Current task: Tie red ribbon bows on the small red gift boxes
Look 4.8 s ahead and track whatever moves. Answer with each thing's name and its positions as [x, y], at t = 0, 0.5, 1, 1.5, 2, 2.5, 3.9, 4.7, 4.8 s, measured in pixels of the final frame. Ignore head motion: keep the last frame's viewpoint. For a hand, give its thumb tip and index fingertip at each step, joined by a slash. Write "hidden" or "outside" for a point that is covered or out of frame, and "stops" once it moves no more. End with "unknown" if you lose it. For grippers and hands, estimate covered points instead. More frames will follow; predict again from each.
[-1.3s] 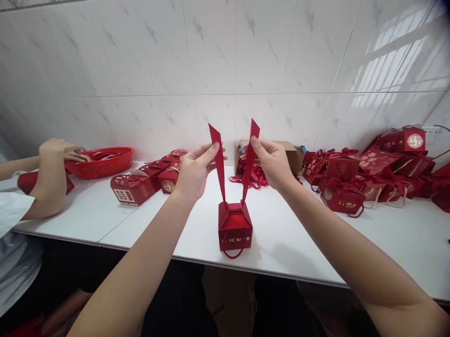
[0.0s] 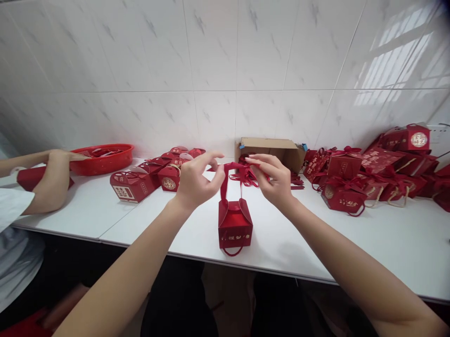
red satin ribbon: [236, 171] [235, 211] [234, 211] [234, 211] [235, 211] [236, 212] [237, 207] [228, 202] [232, 202]
left hand: [221, 165]/[222, 159] [185, 223]/[187, 220] [229, 212]/[223, 209] [230, 212]/[222, 210] [229, 213]/[219, 214] [228, 214]/[214, 219] [229, 202]/[228, 194] [236, 185]/[230, 197] [238, 176]/[241, 182]
right hand: [255, 168]/[245, 166] [284, 213]/[286, 215] [240, 220]/[233, 198] [240, 217]/[235, 199] [248, 208]/[248, 202] [252, 211]/[258, 218] [239, 204]/[238, 208] [233, 209]/[228, 211] [232, 211]/[229, 214]

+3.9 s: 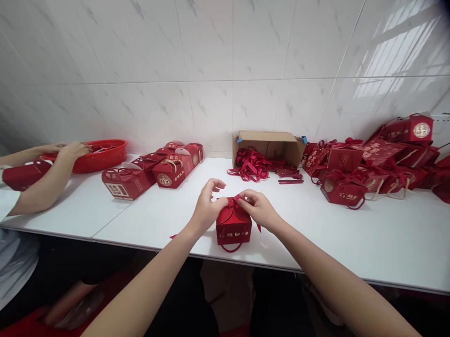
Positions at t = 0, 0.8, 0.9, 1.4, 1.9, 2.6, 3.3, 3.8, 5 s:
small red gift box with cord handles: [233, 225] [230, 226] [229, 226] [230, 228] [230, 228] [230, 230] [230, 234] stops
red satin ribbon: [234, 203] [225, 198] [228, 198] [231, 202] [229, 204] [228, 205] [232, 212] [232, 216] [236, 223]
left hand: [226, 199]/[224, 190] [233, 181]/[226, 193] [235, 171]/[237, 177] [225, 203]/[224, 206] [225, 205]/[224, 207] [227, 203]/[222, 201] [228, 210]/[228, 213] [224, 212]/[226, 211] [223, 216]/[222, 218]
right hand: [237, 200]/[235, 204] [230, 206]/[225, 207] [229, 207]/[226, 210] [231, 200]/[235, 200] [231, 203]/[232, 203] [228, 205]/[226, 212] [245, 216]/[239, 209] [234, 208]/[226, 207] [239, 217]/[225, 225]

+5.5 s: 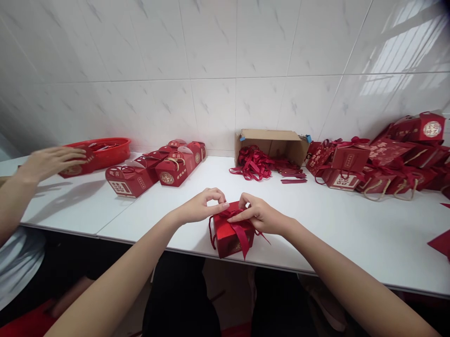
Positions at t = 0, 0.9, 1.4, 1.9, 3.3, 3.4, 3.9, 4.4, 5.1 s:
left hand: [230, 206]/[223, 212] [236, 211]/[223, 210] [234, 207]/[221, 208] [234, 207]/[222, 210] [241, 211]/[232, 211] [241, 212]/[232, 211] [243, 214]/[233, 215] stops
right hand: [244, 216]/[229, 223] [245, 205]/[244, 206] [243, 205]/[240, 203] [238, 209]/[239, 211] [246, 207]/[241, 206] [247, 207]/[241, 207] [249, 206]/[249, 208] [249, 210]/[252, 210] [250, 207]/[253, 211]

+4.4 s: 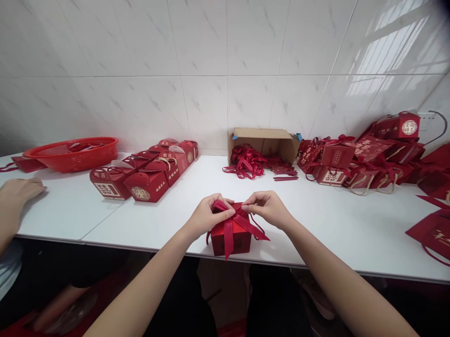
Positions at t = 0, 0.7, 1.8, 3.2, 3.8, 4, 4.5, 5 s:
small red gift box with cord handles: [231, 233] [232, 233] [316, 178] stops
red satin ribbon: [233, 215] [234, 216] [318, 170] stops
small red gift box with gold lettering: [147, 185] [147, 185] [143, 187] [212, 186] stops
red satin ribbon: hidden hidden hidden [237, 163] [228, 182] [229, 179] [233, 199] [246, 201]
left hand: [236, 211]/[227, 212] [236, 213]/[228, 214] [157, 191]/[135, 178] [213, 169]/[208, 153] [207, 188]/[206, 191] [201, 187]/[198, 190] [213, 191]/[216, 195] [213, 190]/[215, 196]
right hand: [241, 208]/[244, 209] [243, 206]/[245, 209] [280, 198]/[286, 182] [241, 163]/[235, 158] [234, 177]/[234, 183] [238, 176]/[239, 182] [211, 180]/[207, 190] [213, 186]/[221, 197]

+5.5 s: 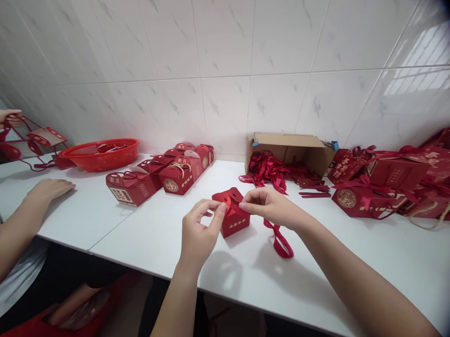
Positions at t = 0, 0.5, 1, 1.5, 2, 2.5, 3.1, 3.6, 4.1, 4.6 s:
small red gift box with gold lettering: [232, 212] [236, 220] [239, 241] [238, 244] [238, 244] [240, 243] [238, 235] [244, 233] [249, 241] [253, 242]
red satin ribbon: [276, 234] [278, 227] [277, 235] [279, 237] [280, 237] [283, 238] [271, 203] [296, 214] [259, 230] [260, 231]
left hand: [225, 206]/[225, 208] [232, 214]/[234, 203] [238, 229]/[243, 220] [237, 220]/[241, 228] [240, 226]/[243, 230] [233, 210]/[233, 214] [234, 224]/[228, 216] [226, 209]/[222, 208] [229, 214]/[228, 210] [230, 210]/[230, 222]
right hand: [240, 206]/[245, 214] [252, 195]/[261, 203] [250, 219]/[261, 228] [246, 220]/[253, 228] [243, 222]/[253, 228] [239, 216]/[239, 220] [276, 182]/[276, 188] [340, 149]/[332, 160] [239, 214]/[246, 224] [236, 215]/[239, 225]

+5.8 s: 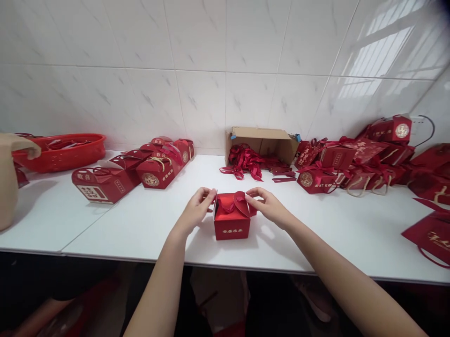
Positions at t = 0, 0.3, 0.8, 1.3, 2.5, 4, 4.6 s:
red satin ribbon: [243, 202] [250, 207] [238, 198] [237, 199] [236, 209] [226, 204] [230, 202]
left hand: [216, 190]/[214, 198] [218, 199]/[213, 211] [210, 195]/[196, 205] [214, 201]/[209, 202] [208, 217]/[212, 215] [181, 200]/[187, 200] [196, 155]/[194, 156]
right hand: [246, 197]/[246, 197] [250, 201]/[255, 210] [257, 194]/[270, 201] [255, 200]/[260, 203] [251, 209]/[260, 212] [273, 195]/[270, 195] [274, 151]/[268, 150]

